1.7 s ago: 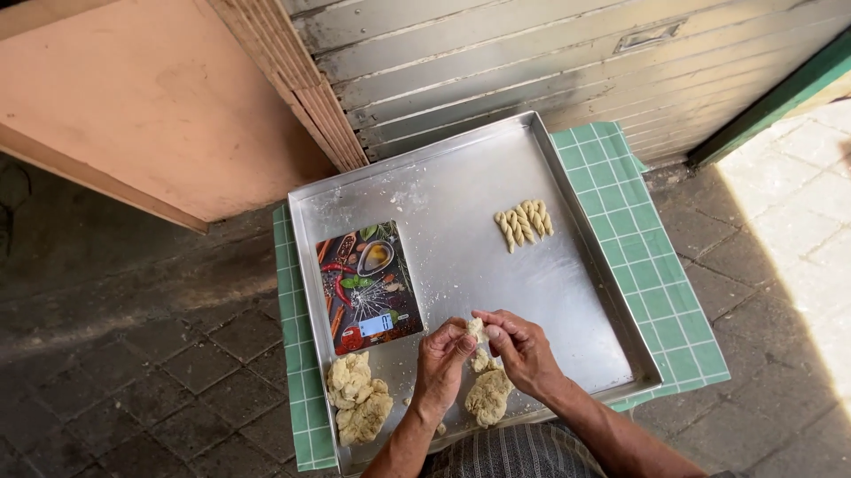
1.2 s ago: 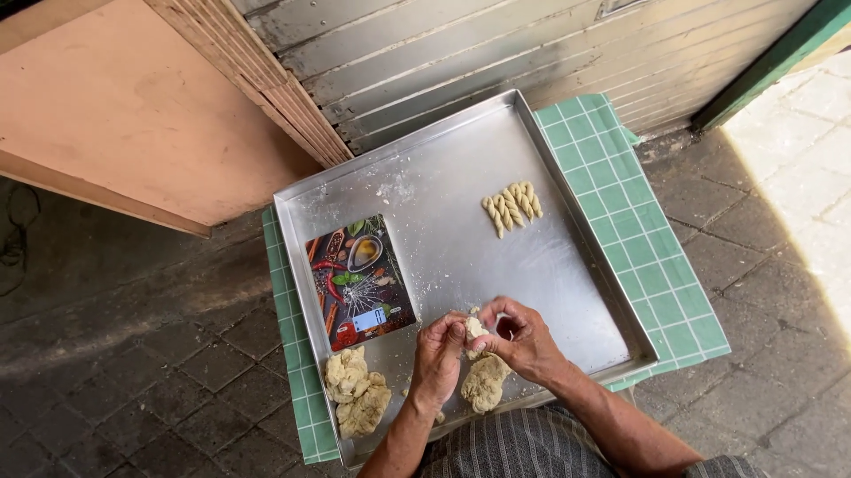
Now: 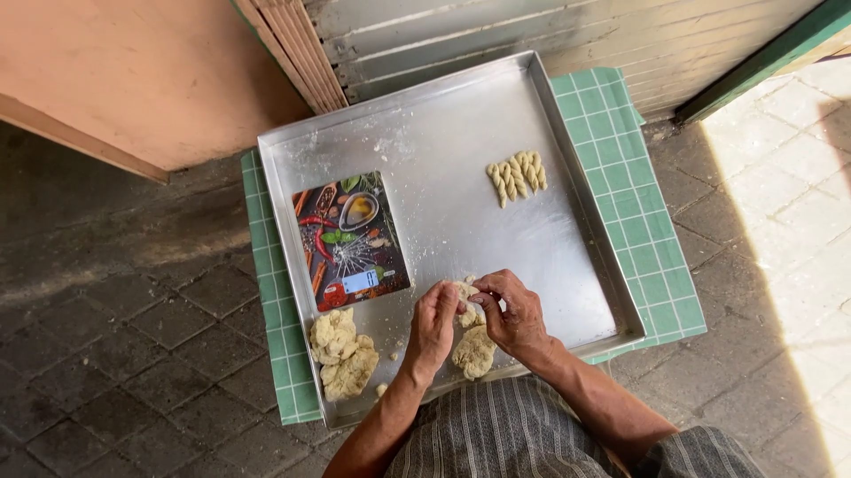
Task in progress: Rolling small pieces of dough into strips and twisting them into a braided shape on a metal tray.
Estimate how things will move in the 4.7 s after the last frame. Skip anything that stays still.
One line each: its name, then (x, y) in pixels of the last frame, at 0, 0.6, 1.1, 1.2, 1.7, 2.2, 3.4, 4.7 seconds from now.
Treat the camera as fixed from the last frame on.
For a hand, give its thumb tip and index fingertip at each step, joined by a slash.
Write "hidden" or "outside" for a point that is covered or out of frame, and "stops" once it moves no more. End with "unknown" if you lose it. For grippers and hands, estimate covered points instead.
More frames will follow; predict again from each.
small piece of pale dough: (465, 291) (475, 294) (474, 290) (476, 289) (474, 287) (465, 288) (477, 277) (463, 290)
left hand: (450, 289)/(464, 307) (461, 301)/(474, 308) (456, 287)/(472, 305) (459, 282)/(475, 311) (459, 288)/(473, 308) (464, 295)/(456, 281) (469, 277)/(469, 280) (479, 308)/(461, 290)

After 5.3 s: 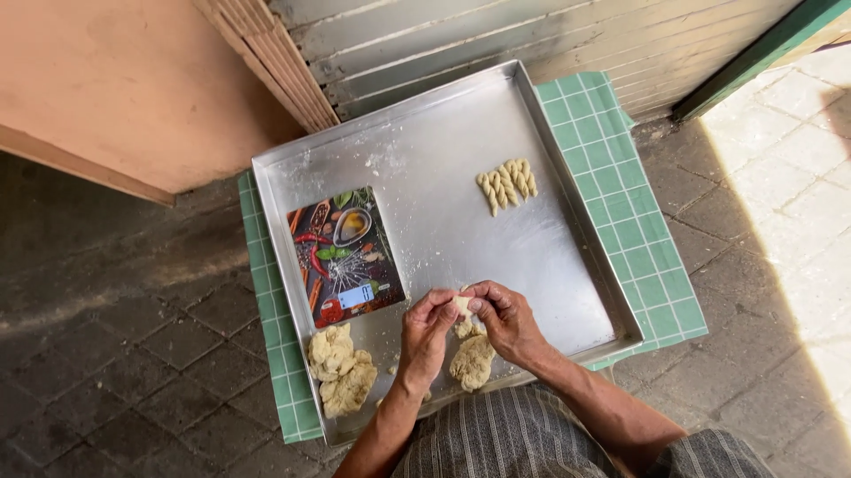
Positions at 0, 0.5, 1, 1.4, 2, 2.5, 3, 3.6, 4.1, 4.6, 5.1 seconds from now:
left hand: (455, 302)/(464, 300) (453, 303)/(463, 296) (448, 298)/(455, 288) (449, 309)/(464, 304) (457, 315)/(467, 305) (459, 309)/(461, 297) (461, 307)/(457, 279) (449, 302)/(462, 296) (453, 301)/(467, 303) (469, 298)/(473, 300) (453, 303)/(458, 303)
right hand: (467, 298)/(462, 298) (468, 302)/(460, 309) (456, 307)/(454, 287) (468, 299)/(466, 302) (461, 322)/(464, 308) (470, 315)/(472, 300) (471, 292)/(469, 293) (467, 302)/(462, 284) (468, 288)/(463, 288) (471, 298)/(472, 283) (467, 296)/(463, 290)

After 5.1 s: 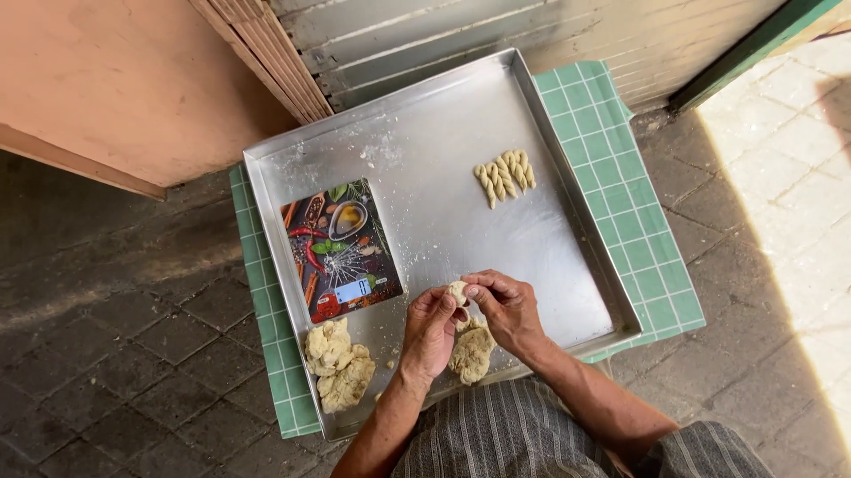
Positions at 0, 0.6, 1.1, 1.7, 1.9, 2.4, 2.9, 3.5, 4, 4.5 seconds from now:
left hand: (449, 295)/(455, 295) (440, 290)/(451, 300) (442, 288)/(458, 297) (444, 283)/(459, 301) (433, 284)/(470, 304) (467, 302)/(452, 287) (432, 293)/(451, 306) (448, 285)/(463, 319) (454, 298)/(463, 309) (448, 299)/(456, 317)
right hand: (463, 288)/(459, 282) (446, 307)/(447, 284) (454, 292)/(456, 284) (460, 309)/(471, 285) (461, 298)/(465, 283) (467, 277)/(452, 283) (452, 285)/(447, 282) (466, 308)/(455, 293) (465, 295)/(461, 293) (462, 285)/(457, 289)

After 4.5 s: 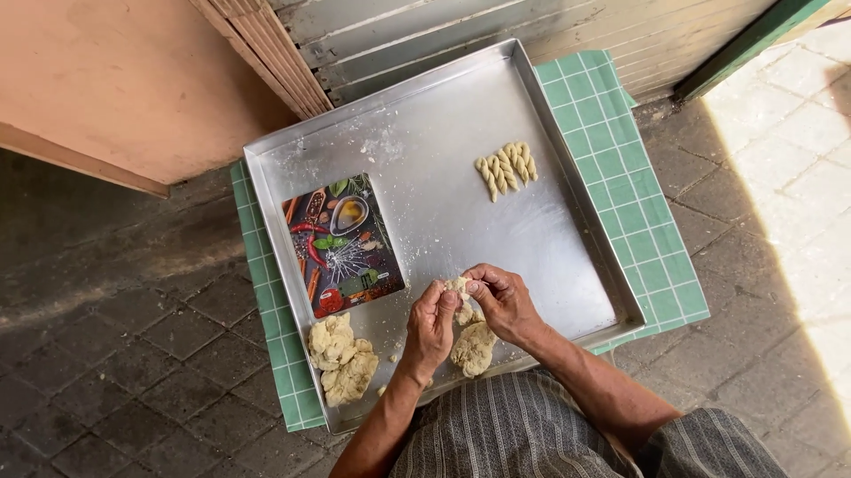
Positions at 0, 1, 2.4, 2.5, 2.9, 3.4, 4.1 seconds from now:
left hand: (450, 292)/(458, 311) (446, 287)/(454, 296) (445, 280)/(453, 282) (442, 279)/(448, 278) (442, 281)/(451, 283) (452, 292)/(461, 284) (451, 290)/(453, 273)
right hand: (463, 279)/(459, 283) (453, 287)/(450, 283) (467, 273)/(461, 274) (447, 294)/(453, 274) (467, 276)/(463, 264) (458, 282)/(463, 274) (467, 282)/(467, 275)

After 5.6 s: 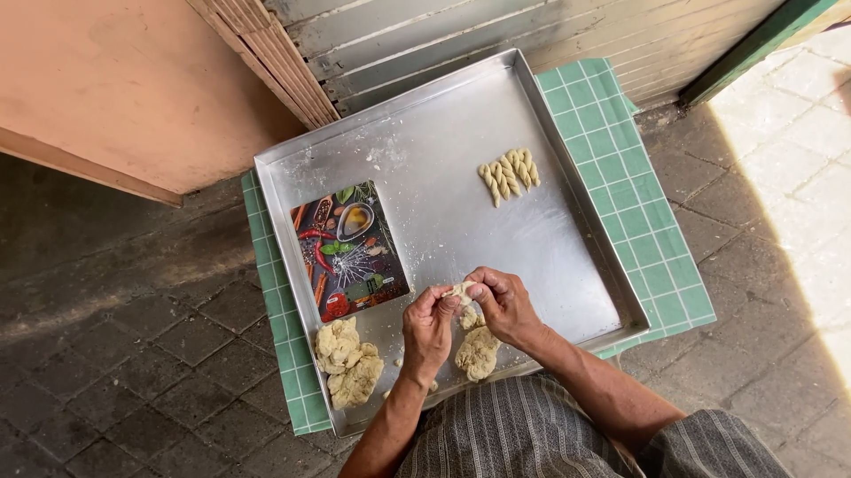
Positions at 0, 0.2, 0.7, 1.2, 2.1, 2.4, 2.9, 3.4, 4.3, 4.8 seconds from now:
left hand: (451, 294)/(460, 299) (446, 285)/(465, 305) (461, 295)/(460, 288) (439, 280)/(451, 281) (451, 289)/(456, 284) (451, 282)/(463, 286) (443, 283)/(459, 286) (448, 282)/(456, 283) (452, 289)/(456, 282) (444, 289)/(448, 278)
right hand: (467, 284)/(464, 293) (463, 282)/(456, 284) (458, 290)/(458, 290) (457, 295)/(458, 268) (460, 288)/(460, 281) (471, 279)/(470, 275) (456, 286)/(454, 295) (450, 292)/(451, 276) (462, 289)/(466, 287) (462, 292)/(462, 287)

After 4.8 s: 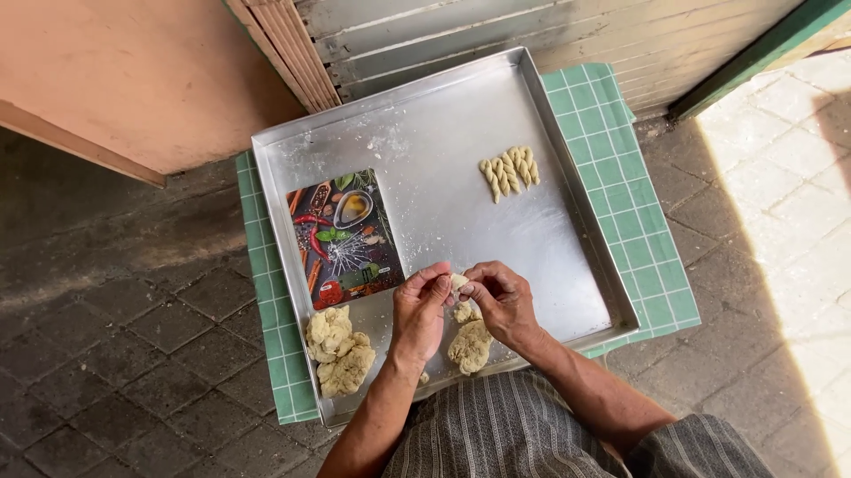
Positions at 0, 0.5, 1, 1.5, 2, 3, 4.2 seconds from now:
small piece of pale dough: (457, 283) (460, 284) (468, 269) (475, 266) (465, 270) (462, 279) (454, 268)
left hand: (445, 280)/(448, 268) (445, 276)/(460, 291) (457, 264)/(470, 281) (462, 260)/(467, 272) (460, 276)/(460, 273) (447, 277)/(456, 275) (443, 271)/(449, 261)
right hand: (463, 283)/(464, 278) (462, 279)/(460, 282) (463, 277)/(471, 259) (477, 264)/(465, 251) (471, 262)/(467, 258) (467, 276)/(459, 279) (461, 273)/(458, 263)

